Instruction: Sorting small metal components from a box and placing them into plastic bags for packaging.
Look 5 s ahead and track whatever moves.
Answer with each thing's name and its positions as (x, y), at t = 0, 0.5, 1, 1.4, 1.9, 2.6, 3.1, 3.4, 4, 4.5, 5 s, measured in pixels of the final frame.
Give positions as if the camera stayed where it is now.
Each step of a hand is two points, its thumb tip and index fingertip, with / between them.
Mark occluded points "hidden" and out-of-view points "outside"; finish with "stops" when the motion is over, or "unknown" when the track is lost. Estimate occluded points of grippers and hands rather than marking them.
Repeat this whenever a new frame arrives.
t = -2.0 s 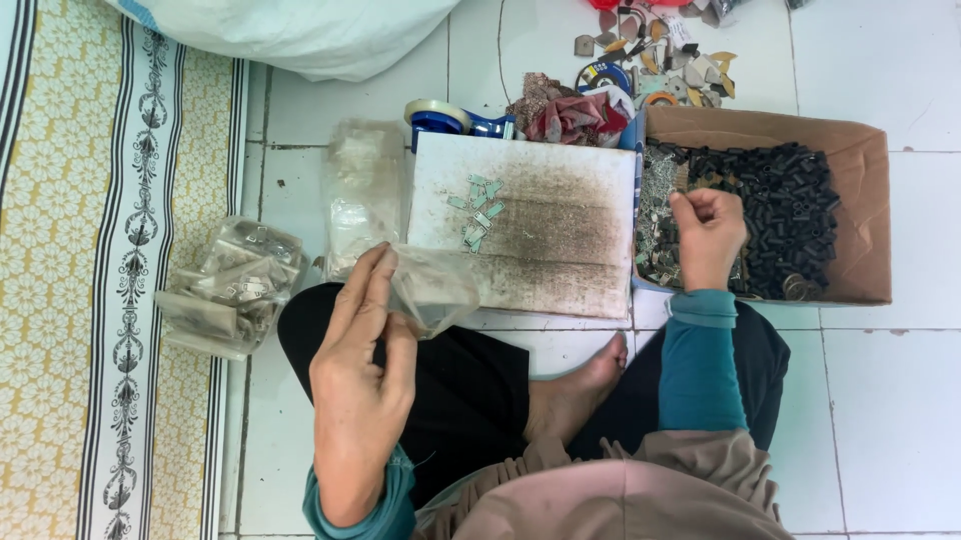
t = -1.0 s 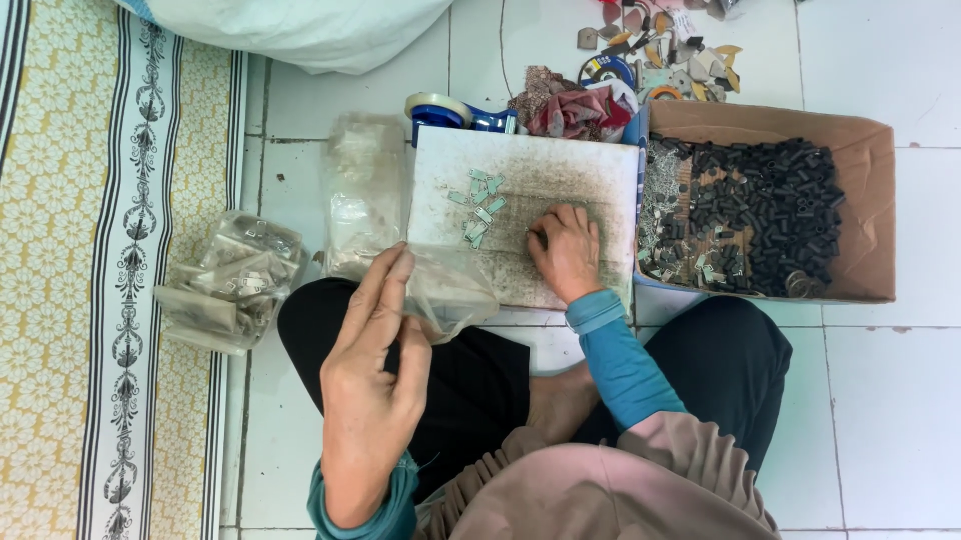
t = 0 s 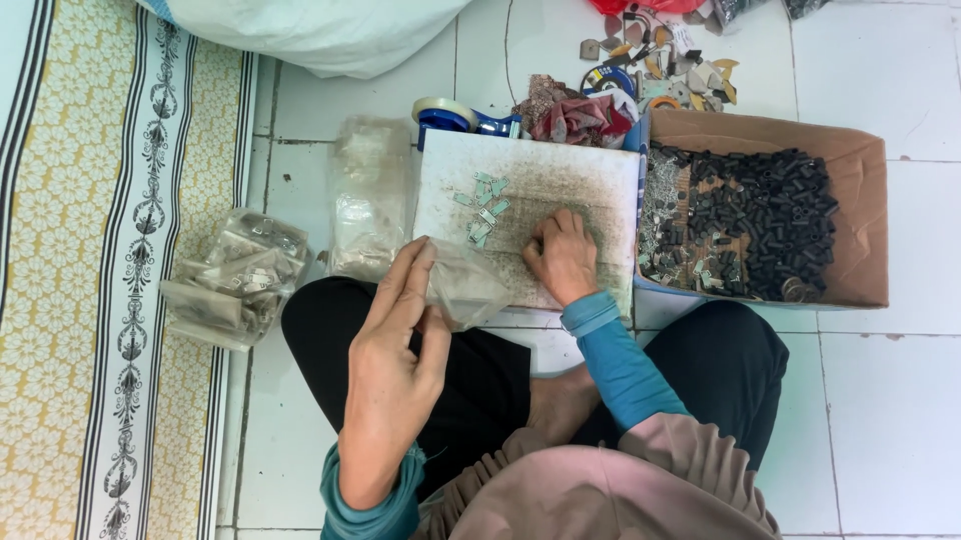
small clear plastic bag: (466, 283) (472, 277) (457, 271) (440, 272) (445, 263) (467, 271) (486, 260) (492, 240) (453, 239) (476, 212) (454, 241)
bunch of small greenish metal plates: (485, 208) (485, 208) (485, 208) (482, 199) (526, 208) (531, 223) (537, 238) stops
left hand: (435, 321)/(431, 256) (439, 308)/(438, 249) (432, 304)/(426, 238) (412, 312)/(403, 244) (416, 303)/(406, 242) (440, 303)/(434, 241) (455, 278)/(455, 217) (460, 267)/(459, 204) (427, 263)/(421, 205) (438, 229)/(438, 170) (420, 271)/(421, 196)
right hand: (535, 244)/(540, 237) (586, 224)/(588, 219) (588, 200)/(596, 185) (448, 240)/(447, 200) (506, 223)/(505, 209) (535, 222)/(532, 198) (571, 198)/(592, 161) (522, 215)/(534, 180) (465, 204)/(474, 201) (524, 171)/(512, 158) (486, 183)/(483, 154)

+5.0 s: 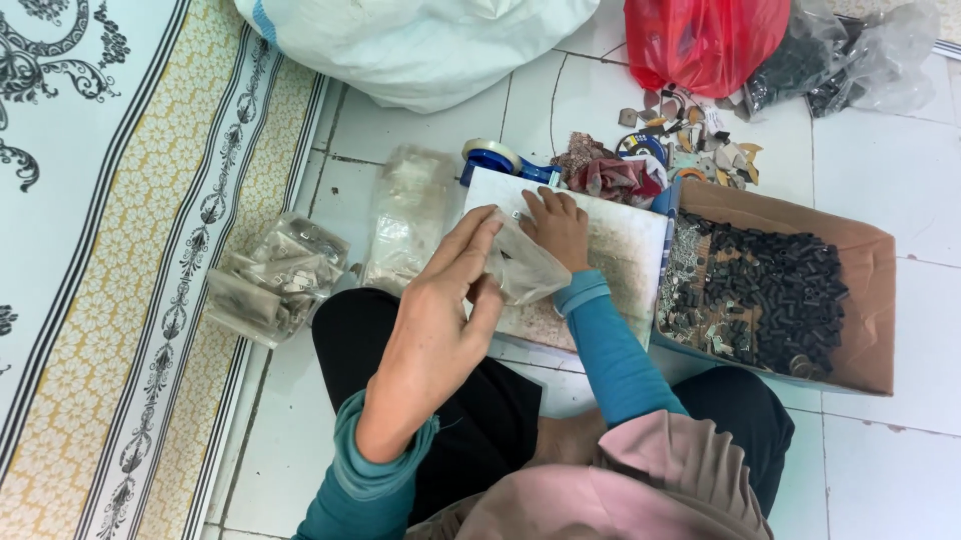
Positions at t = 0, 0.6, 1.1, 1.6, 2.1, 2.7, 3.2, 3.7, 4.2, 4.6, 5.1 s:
small clear plastic bag: (524, 262) (539, 255) (532, 242) (526, 243) (549, 237) (545, 236) (550, 241) (552, 234) (556, 254) (568, 254) (565, 244)
left hand: (490, 285)/(500, 219) (503, 271)/(512, 213) (497, 259)/(506, 205) (492, 260)/(500, 207) (515, 257)/(523, 205) (509, 253)/(518, 197) (516, 256)/(526, 203) (515, 256)/(524, 198) (524, 264)/(532, 214) (532, 271)/(543, 213) (533, 265)/(543, 211)
right hand: (524, 220)/(526, 192) (561, 212)/(554, 208) (575, 194)/(568, 178) (556, 240)/(558, 245) (610, 223)/(602, 214) (557, 250)/(565, 242) (585, 226)/(580, 226) (615, 208)/(609, 193) (567, 273)/(580, 266) (580, 267)/(588, 267) (573, 246)/(586, 234)

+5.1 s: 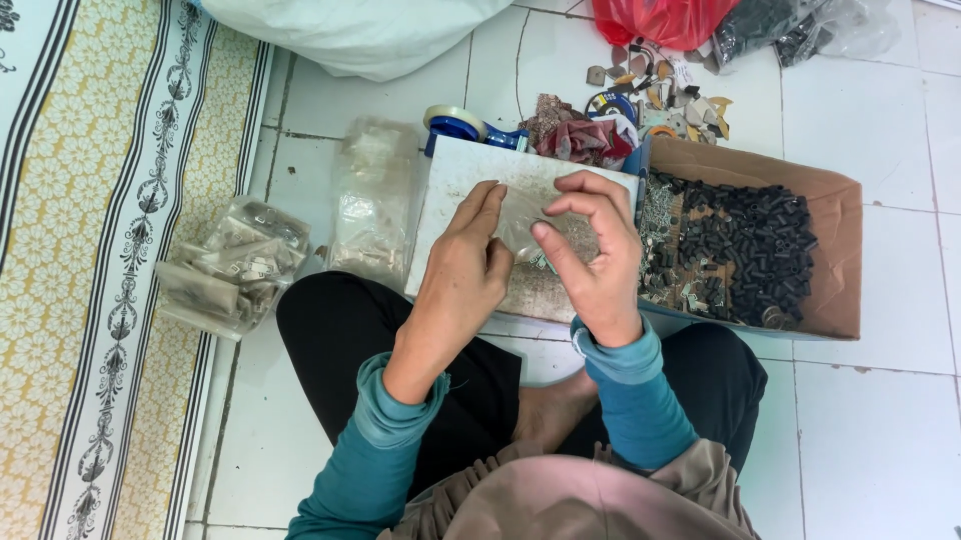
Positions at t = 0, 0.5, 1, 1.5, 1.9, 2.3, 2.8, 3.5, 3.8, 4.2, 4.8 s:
right hand: (534, 222)/(547, 209) (547, 264)/(562, 246) (553, 263)/(559, 259) (598, 232)/(594, 227) (541, 215)/(544, 201) (570, 236)/(568, 219) (562, 255)/(564, 245) (568, 252)/(572, 248) (589, 226)/(592, 220) (571, 208)/(569, 197) (550, 267)/(555, 263)

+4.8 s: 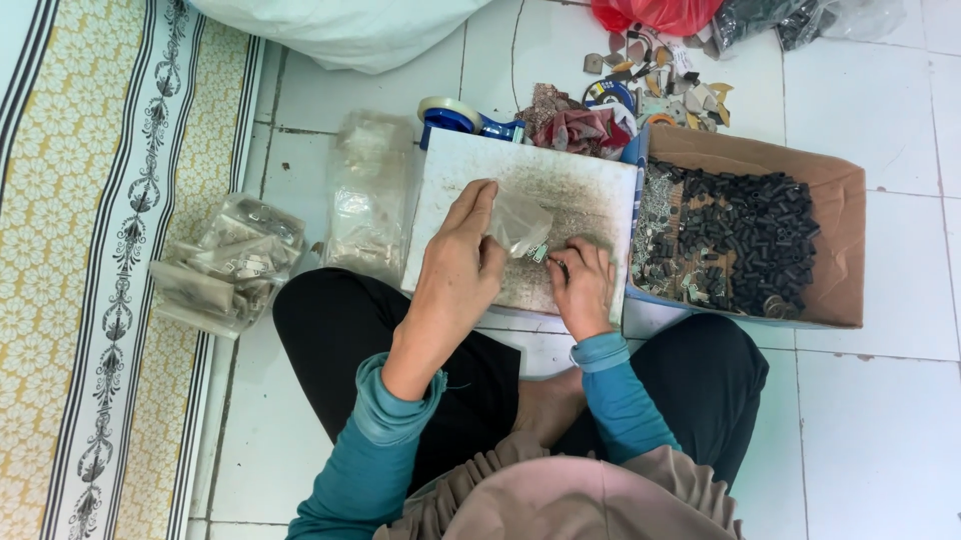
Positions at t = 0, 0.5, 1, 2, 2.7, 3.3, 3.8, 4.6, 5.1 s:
small clear plastic bag: (518, 222) (525, 224) (523, 222) (526, 217) (540, 217) (513, 226) (519, 223) stops
left hand: (486, 239)/(493, 180) (491, 242)/(497, 186) (493, 244)/(497, 185) (493, 240)/(500, 174) (507, 244)/(517, 178) (484, 242)/(491, 183) (488, 243)/(495, 186) (494, 245)/(500, 182) (490, 239)/(489, 172)
right hand: (548, 261)/(553, 256) (563, 252)/(563, 251) (556, 209)/(549, 198) (558, 244)/(554, 236) (565, 219)/(587, 177) (550, 245)/(550, 235) (567, 249)/(555, 225) (600, 210)/(591, 195) (545, 265)/(539, 239)

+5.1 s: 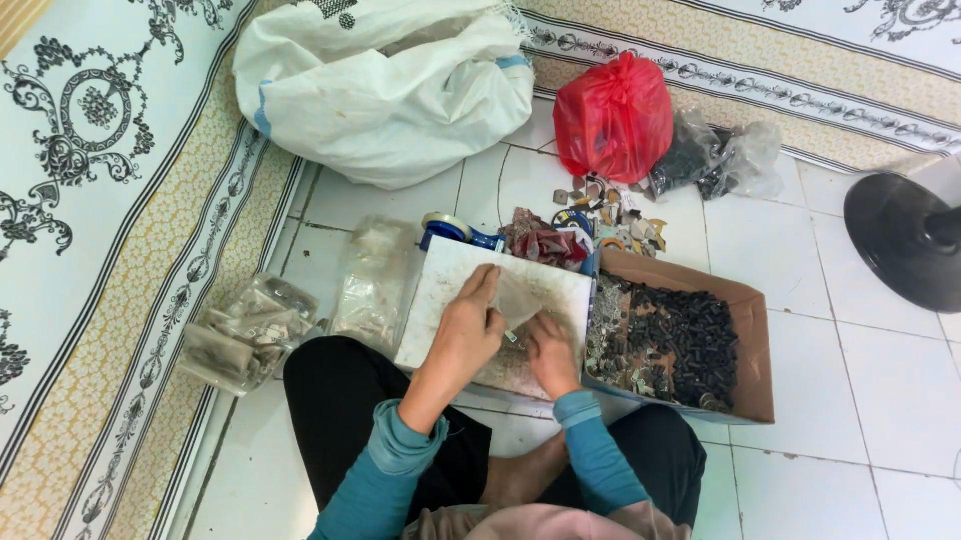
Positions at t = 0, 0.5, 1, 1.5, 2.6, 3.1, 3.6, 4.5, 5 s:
small clear plastic bag: (518, 300) (514, 295) (511, 281) (505, 277) (524, 257) (514, 272) (510, 270) (506, 273) (501, 274)
left hand: (494, 311)/(495, 263) (491, 304)/(494, 259) (489, 294)/(498, 252) (480, 282)/(492, 242) (497, 270)/(507, 223) (489, 279)/(500, 236) (487, 279)/(493, 234) (484, 283)/(489, 239) (475, 282)/(481, 238)
right hand: (530, 339)/(525, 317) (535, 351)/(533, 333) (519, 301)/(514, 288) (514, 333)/(522, 320) (510, 323)/(516, 312) (536, 310)/(537, 307) (550, 290)/(549, 274) (549, 285)/(549, 278) (504, 315)/(516, 255)

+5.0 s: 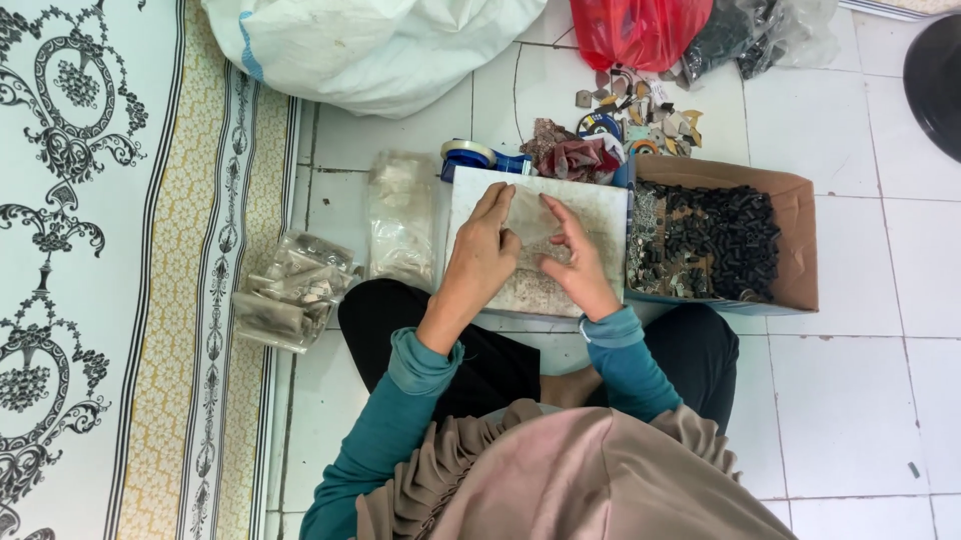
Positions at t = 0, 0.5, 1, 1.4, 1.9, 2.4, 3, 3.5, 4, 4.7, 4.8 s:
small clear plastic bag: (533, 220) (570, 197) (564, 184) (561, 176) (547, 194) (528, 251) (524, 256) (526, 227) (525, 234) (539, 233) (537, 230)
bunch of small greenish metal plates: hidden (533, 236) (529, 215) (520, 223) (528, 181) (513, 215) (513, 216) (511, 205) (526, 191) (534, 212) (534, 213)
left hand: (506, 232)/(508, 183) (417, 255)/(402, 230) (422, 290)/(422, 275) (522, 234)/(492, 172) (517, 205)/(513, 196) (505, 283)/(528, 255) (515, 269)/(525, 249) (511, 262)/(497, 222) (499, 259)/(486, 217) (510, 261)/(507, 229) (505, 260)/(506, 228)
right hand: (535, 258)/(544, 194) (578, 207)/(571, 210) (578, 199)/(572, 195) (571, 187)/(567, 185) (566, 208)/(563, 201) (577, 264)/(550, 249) (573, 254)/(548, 230) (528, 224)/(525, 208) (531, 262)/(528, 250) (551, 243)/(546, 245) (551, 236)/(550, 239)

